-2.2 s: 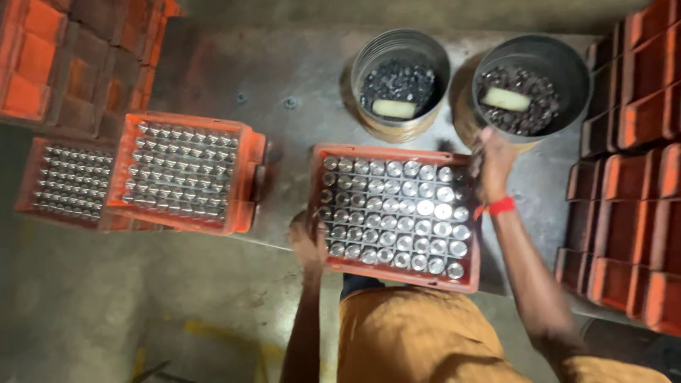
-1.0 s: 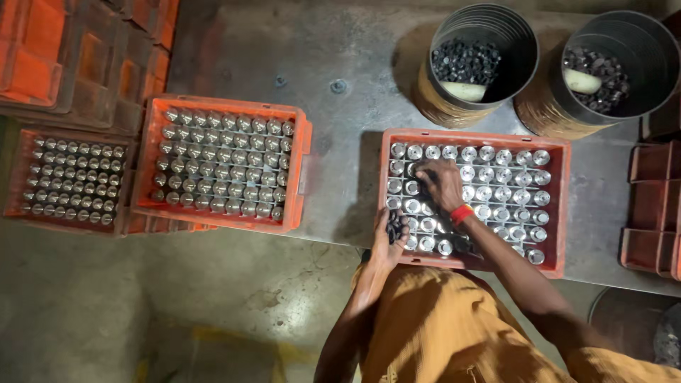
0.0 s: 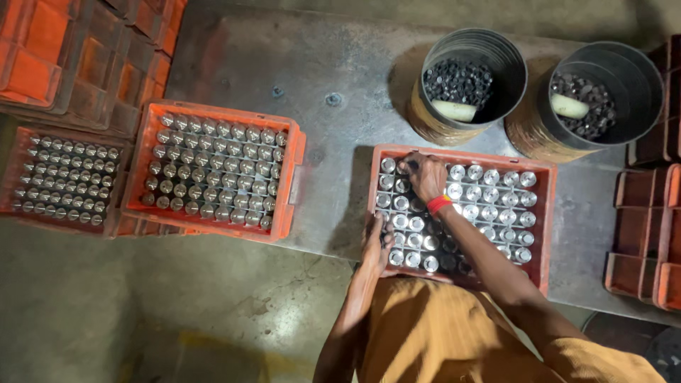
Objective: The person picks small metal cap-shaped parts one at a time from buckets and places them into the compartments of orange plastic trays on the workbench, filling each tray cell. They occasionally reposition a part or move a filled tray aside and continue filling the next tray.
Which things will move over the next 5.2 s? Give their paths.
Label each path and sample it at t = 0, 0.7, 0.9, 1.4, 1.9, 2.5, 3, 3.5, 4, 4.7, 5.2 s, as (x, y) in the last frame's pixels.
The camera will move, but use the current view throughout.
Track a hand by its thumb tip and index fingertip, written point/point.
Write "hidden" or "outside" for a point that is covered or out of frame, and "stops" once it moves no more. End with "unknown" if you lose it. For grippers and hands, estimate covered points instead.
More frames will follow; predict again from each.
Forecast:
handful of small dark metal caps: (385, 234) (390, 232) (391, 233) (406, 238) (395, 232) (390, 238) (420, 249) (403, 247) (414, 243) (404, 239) (414, 233)
left hand: (380, 214)/(384, 218) (378, 216)/(392, 219) (385, 216)/(391, 218) (393, 213)/(405, 219) (391, 214)/(400, 220) (386, 212)/(391, 214) (414, 237)/(422, 238) (398, 228)/(406, 234) (414, 225)/(417, 228) (401, 218)/(408, 224) (413, 212)/(421, 217)
right hand: (402, 161)/(408, 156) (421, 193)/(423, 186) (415, 182)/(421, 180) (406, 229)/(404, 220) (417, 169)/(419, 166) (409, 231)/(408, 219) (445, 232)/(441, 225) (434, 213)/(437, 209) (427, 224)/(423, 215) (431, 186)/(435, 183) (430, 207)/(429, 198)

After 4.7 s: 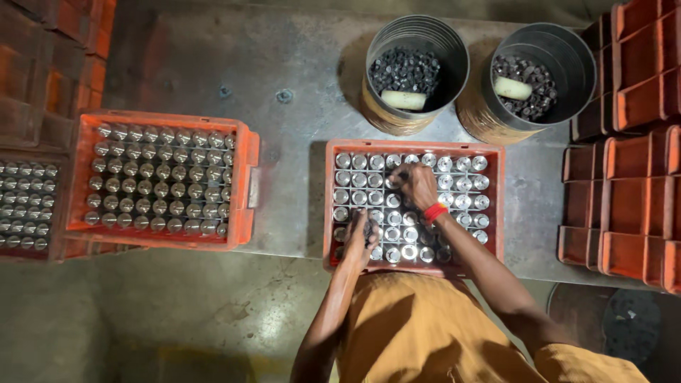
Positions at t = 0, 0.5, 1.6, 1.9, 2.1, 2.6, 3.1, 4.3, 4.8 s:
handful of small dark metal caps: (368, 232) (377, 225) (377, 229) (383, 231) (393, 223) (381, 227) (385, 223) (396, 232) (415, 236)
left hand: (364, 212)/(371, 217) (374, 205)/(383, 208) (372, 211)/(383, 215) (383, 211)/(391, 205) (396, 210)/(397, 204) (378, 210)/(386, 207) (383, 207)/(390, 205) (393, 211)/(400, 208) (412, 214)/(416, 209)
right hand: (390, 177)/(394, 173) (390, 198)/(390, 189) (412, 206)/(412, 202) (408, 199)/(410, 194) (401, 213)/(396, 208) (407, 178)/(412, 175) (418, 181)/(421, 171) (421, 198)/(427, 196) (426, 221)/(423, 214)

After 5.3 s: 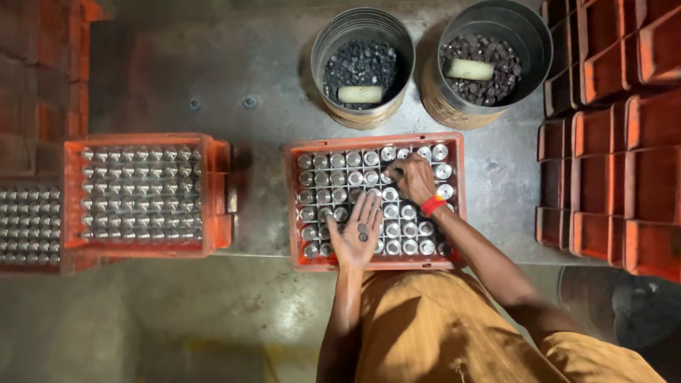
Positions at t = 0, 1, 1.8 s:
handful of small dark metal caps: (363, 232) (351, 206) hidden
left hand: (324, 213)/(365, 192) (327, 188)/(368, 174) (371, 197)/(380, 185)
right hand: (385, 173)/(389, 170) (392, 160)/(396, 155) (419, 191)/(419, 188)

